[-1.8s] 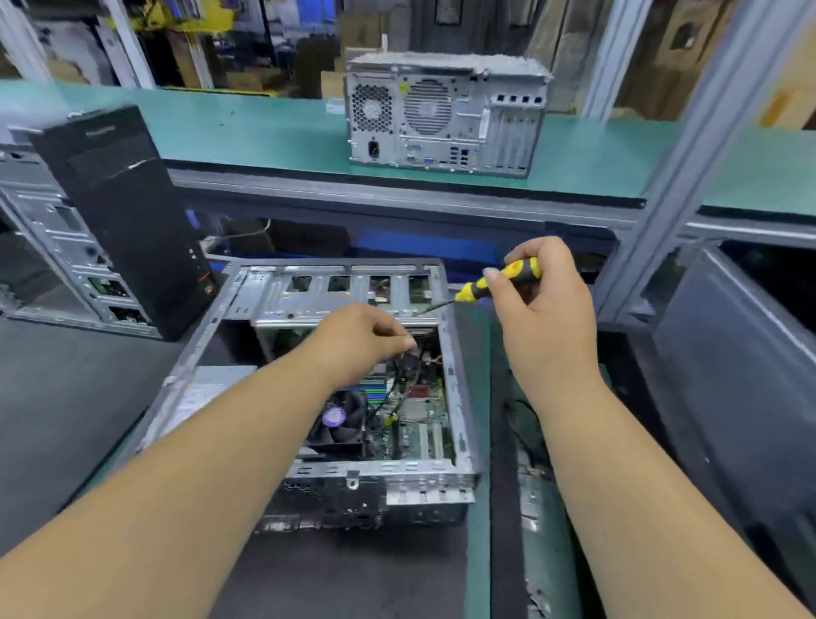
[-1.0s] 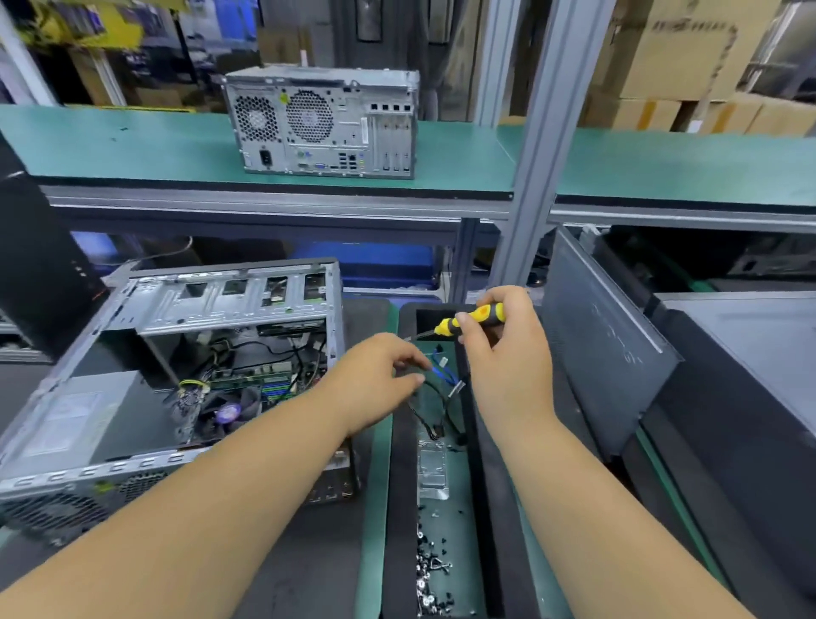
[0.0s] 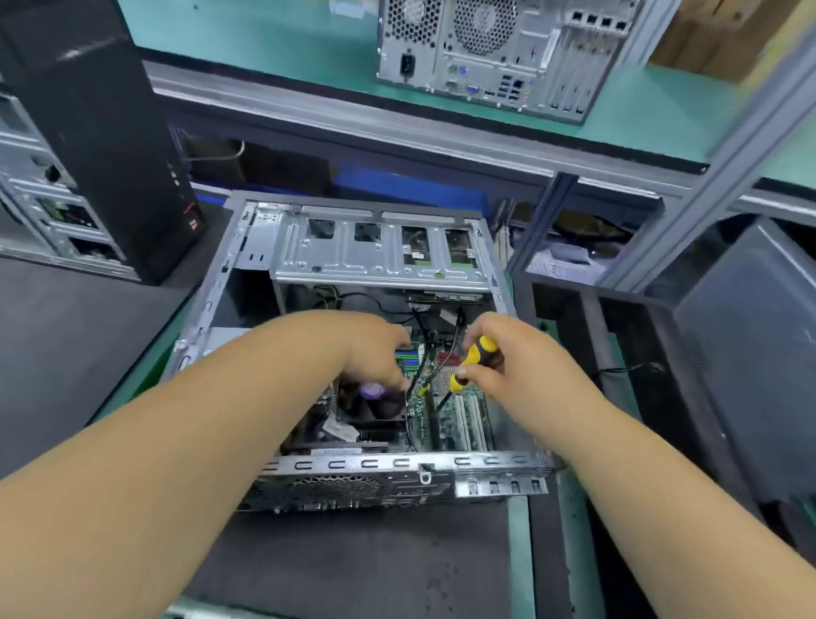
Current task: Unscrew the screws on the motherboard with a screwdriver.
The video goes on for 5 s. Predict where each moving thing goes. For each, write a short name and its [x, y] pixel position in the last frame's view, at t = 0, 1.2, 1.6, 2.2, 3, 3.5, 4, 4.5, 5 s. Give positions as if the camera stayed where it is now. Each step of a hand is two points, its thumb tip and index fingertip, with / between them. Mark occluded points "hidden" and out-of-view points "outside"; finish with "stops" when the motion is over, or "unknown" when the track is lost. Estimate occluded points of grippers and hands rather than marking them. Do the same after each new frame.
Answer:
yellow and black screwdriver: [463, 374] [337, 347] [315, 403] [310, 409] [310, 419] [308, 418] [315, 420] stops
left hand: [409, 385]/[410, 336] [299, 337]/[306, 326] [287, 316]/[298, 329] [285, 314]/[298, 329] [276, 296]/[294, 327] [275, 293]/[293, 328] stops
right hand: [456, 366]/[468, 353] [332, 336]/[331, 320] [314, 401]/[321, 386] [306, 415]/[330, 387] [282, 418]/[314, 398] [298, 423]/[300, 390] [298, 422]/[291, 404] [301, 419]/[308, 392] [297, 423]/[289, 399]

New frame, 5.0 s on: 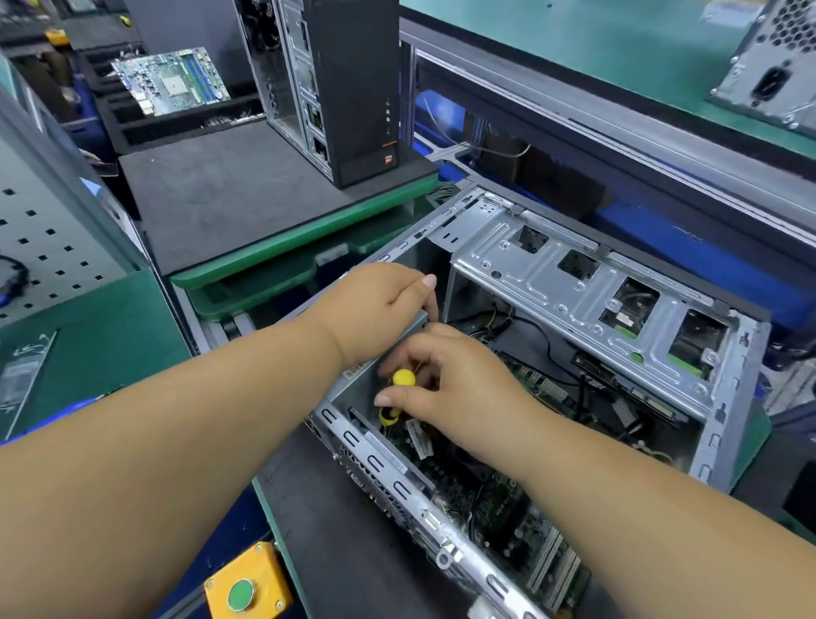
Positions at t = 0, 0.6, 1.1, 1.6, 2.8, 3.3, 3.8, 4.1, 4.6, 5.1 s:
yellow and black screwdriver: [391, 411] [390, 418] [388, 410] [386, 405] [394, 410] [396, 397] [399, 406] [400, 401] [505, 325] [555, 315]
left hand: [428, 275]/[435, 316] [428, 274]/[435, 316] [429, 274]/[435, 316] [427, 272]/[435, 316] [430, 271]/[436, 312] [427, 271]/[434, 314] [427, 271]/[435, 315] [427, 271]/[435, 315] [427, 272]/[440, 309] [453, 351]/[458, 333]
right hand: [372, 400]/[382, 375] [374, 407]/[380, 395] [382, 402]/[391, 382] [395, 394]/[386, 375] [381, 399]/[385, 382] [408, 380]/[394, 358] [387, 401]/[394, 384] [391, 385]/[401, 376] [533, 284]/[536, 286] [620, 286]/[620, 289]

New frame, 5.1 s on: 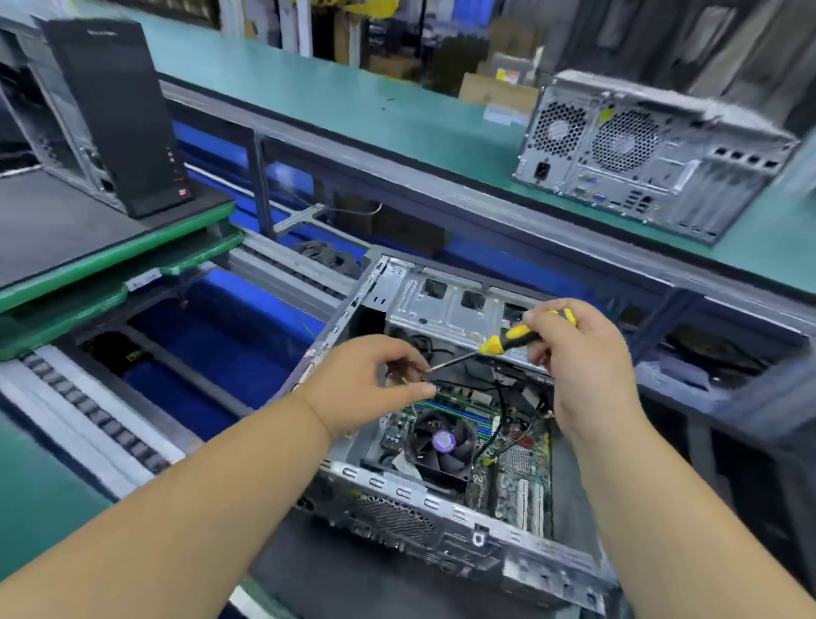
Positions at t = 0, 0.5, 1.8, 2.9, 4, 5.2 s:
yellow and black screwdriver: [498, 342] [535, 357] [609, 448] [518, 491] [535, 437] [507, 492]
left hand: [430, 387]/[428, 373] [432, 380]/[436, 381] [536, 437]/[541, 439] [481, 513]/[504, 478] [496, 469]/[486, 450] [488, 433]/[511, 436]
right hand: [529, 316]/[531, 318] [577, 342]/[574, 340] [626, 415]/[635, 428] [503, 473]/[509, 467] [534, 422]/[541, 420] [495, 478]/[500, 473]

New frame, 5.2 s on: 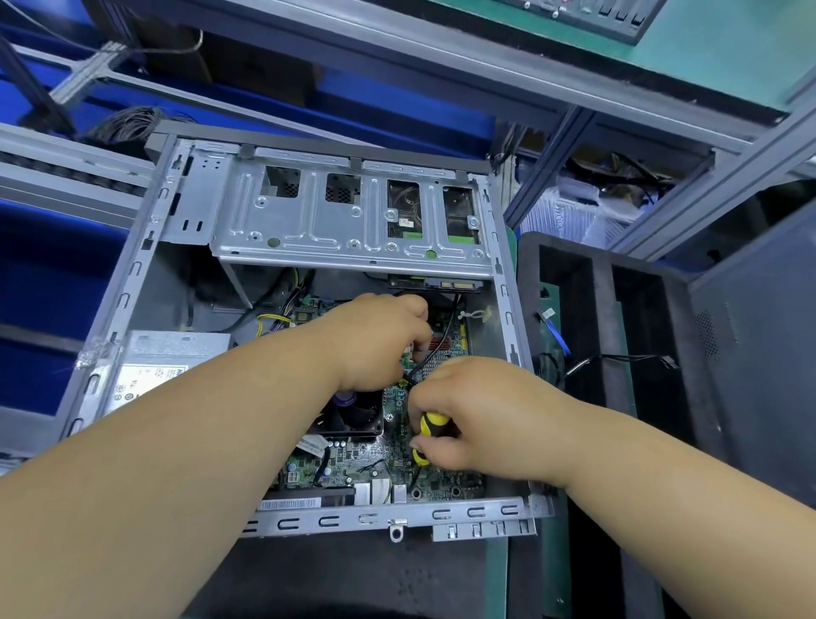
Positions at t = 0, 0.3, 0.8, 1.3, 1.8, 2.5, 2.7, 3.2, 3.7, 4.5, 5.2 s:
yellow and black screwdriver: [425, 451] [472, 367] [480, 322] [566, 391] [481, 427] [429, 415] [428, 417] [429, 407] [434, 417] [415, 430] [428, 455]
left hand: [396, 363]/[423, 358] [396, 362]/[430, 360] [415, 385]/[417, 359] [444, 381]/[442, 389] [395, 370]/[409, 382] [390, 367]/[406, 373] [386, 367]/[403, 373] [379, 359]/[395, 365] [380, 372]/[410, 368] [375, 381]/[390, 347] [370, 381]/[384, 353]
right hand: [407, 443]/[414, 426] [464, 353]/[475, 349] [495, 281]/[510, 287] [599, 362]/[608, 370] [480, 413]/[492, 410] [424, 405]/[428, 399] [423, 406]/[427, 400] [422, 396]/[432, 391] [425, 399]/[431, 399] [397, 422]/[406, 415] [406, 454]/[411, 440]

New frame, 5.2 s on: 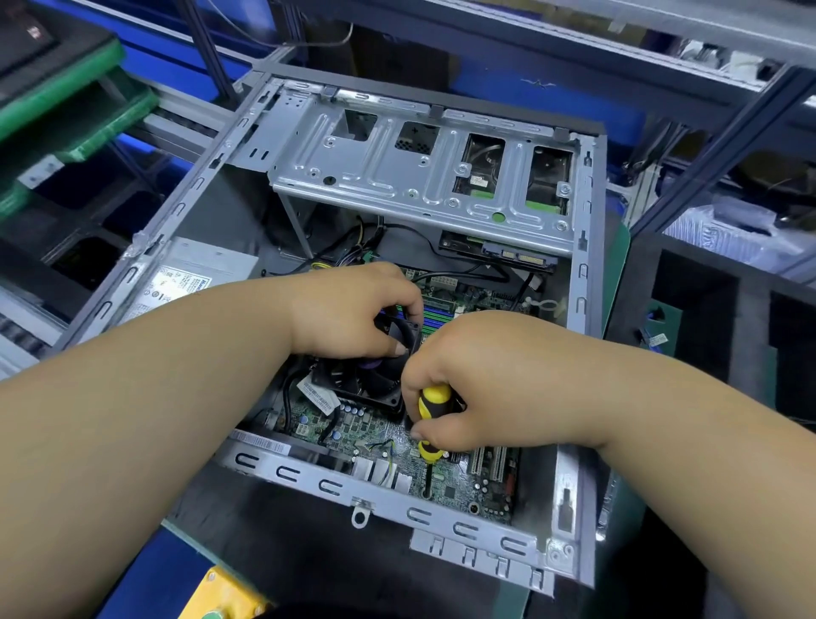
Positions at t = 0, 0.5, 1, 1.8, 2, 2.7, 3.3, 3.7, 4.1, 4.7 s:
yellow and black screwdriver: [431, 444] [429, 458] [434, 460] [433, 466] [434, 466] [437, 467] [448, 477] [449, 466] [442, 471] [442, 477]
left hand: [400, 351]/[423, 325] [401, 352]/[423, 327] [405, 353]/[425, 327] [405, 352]/[425, 326] [406, 354]/[426, 327] [405, 354]/[423, 324] [405, 356]/[423, 326] [404, 354]/[420, 325] [406, 348]/[420, 327] [419, 363]/[443, 362]
right hand: [404, 434]/[416, 421] [408, 456]/[404, 446] [420, 447]/[401, 419] [409, 447]/[422, 425] [408, 441]/[410, 433] [392, 432]/[423, 424] [425, 461]/[457, 435] [439, 442]/[454, 423] [405, 471]/[430, 448] [402, 462]/[445, 431]

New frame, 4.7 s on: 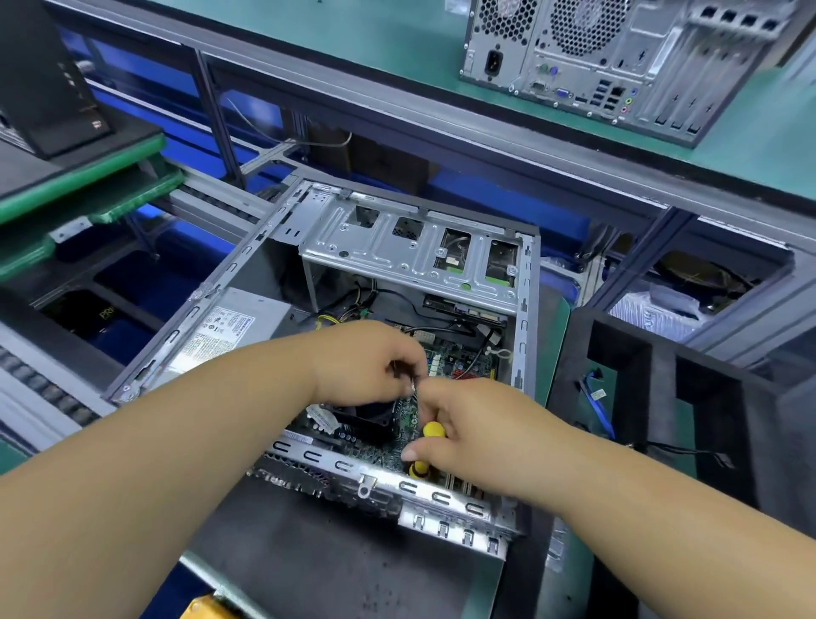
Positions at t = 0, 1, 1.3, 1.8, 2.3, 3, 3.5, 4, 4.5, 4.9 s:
left hand: [407, 386]/[424, 386] [408, 457]/[427, 445] [407, 452]/[421, 444] [428, 468]/[437, 463] [427, 461]/[422, 464] [427, 465]/[427, 475] [404, 464]/[422, 465] [428, 451]/[439, 455] [423, 460]/[435, 455] [406, 442]/[399, 449]
right hand: [395, 451]/[427, 429] [415, 464]/[402, 462] [415, 457]/[408, 437] [451, 447]/[425, 440] [419, 444]/[439, 435] [427, 465]/[415, 439] [449, 444]/[429, 435] [419, 447]/[443, 430] [396, 431]/[407, 425] [425, 439]/[428, 420]

